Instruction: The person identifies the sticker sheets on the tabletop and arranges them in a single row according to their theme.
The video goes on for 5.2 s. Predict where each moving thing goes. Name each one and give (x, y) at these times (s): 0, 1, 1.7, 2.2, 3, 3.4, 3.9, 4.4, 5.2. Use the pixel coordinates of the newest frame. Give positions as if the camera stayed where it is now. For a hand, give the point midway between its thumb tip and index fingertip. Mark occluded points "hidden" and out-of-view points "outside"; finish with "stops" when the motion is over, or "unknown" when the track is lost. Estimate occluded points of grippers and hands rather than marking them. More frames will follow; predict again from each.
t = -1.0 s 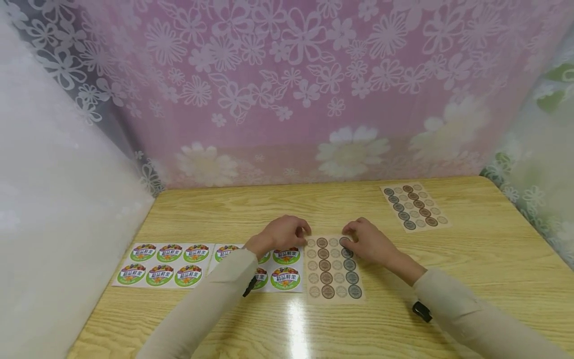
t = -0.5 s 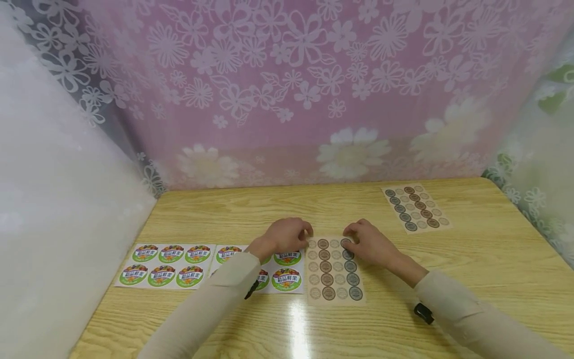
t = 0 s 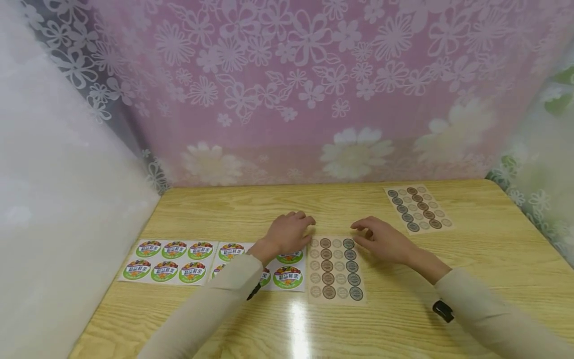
tan sheet of round brown and gray stickers: (418, 208) (418, 208) (418, 208) (418, 208) (415, 207) (410, 211) (399, 220) stops
left hand: (319, 229) (353, 222) (371, 224) (382, 222) (381, 210) (377, 208) (375, 205) stops
right hand: (358, 233) (399, 211) (414, 200) (415, 193) (414, 186) (409, 192) (400, 197) (405, 200) (405, 201)

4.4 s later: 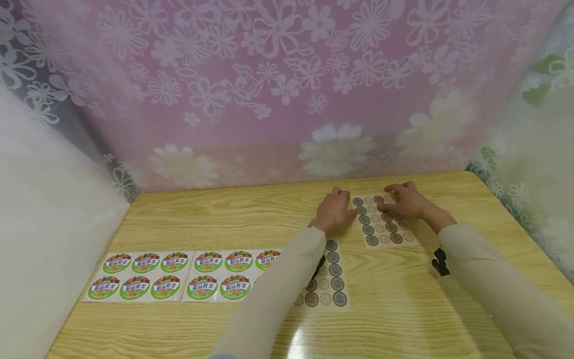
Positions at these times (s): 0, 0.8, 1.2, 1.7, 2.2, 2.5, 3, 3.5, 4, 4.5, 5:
tan sheet of round brown and gray stickers: (382, 219) (382, 219) (382, 220) (382, 218) (383, 219) (383, 224) (384, 236) (382, 256) (381, 270) stops
left hand: (358, 202) (359, 202) (359, 201) (359, 201) (361, 203) (360, 202) (362, 205) (360, 223) (355, 234) stops
right hand: (387, 197) (388, 197) (386, 197) (385, 197) (387, 194) (390, 194) (394, 201) (396, 220) (392, 232) stops

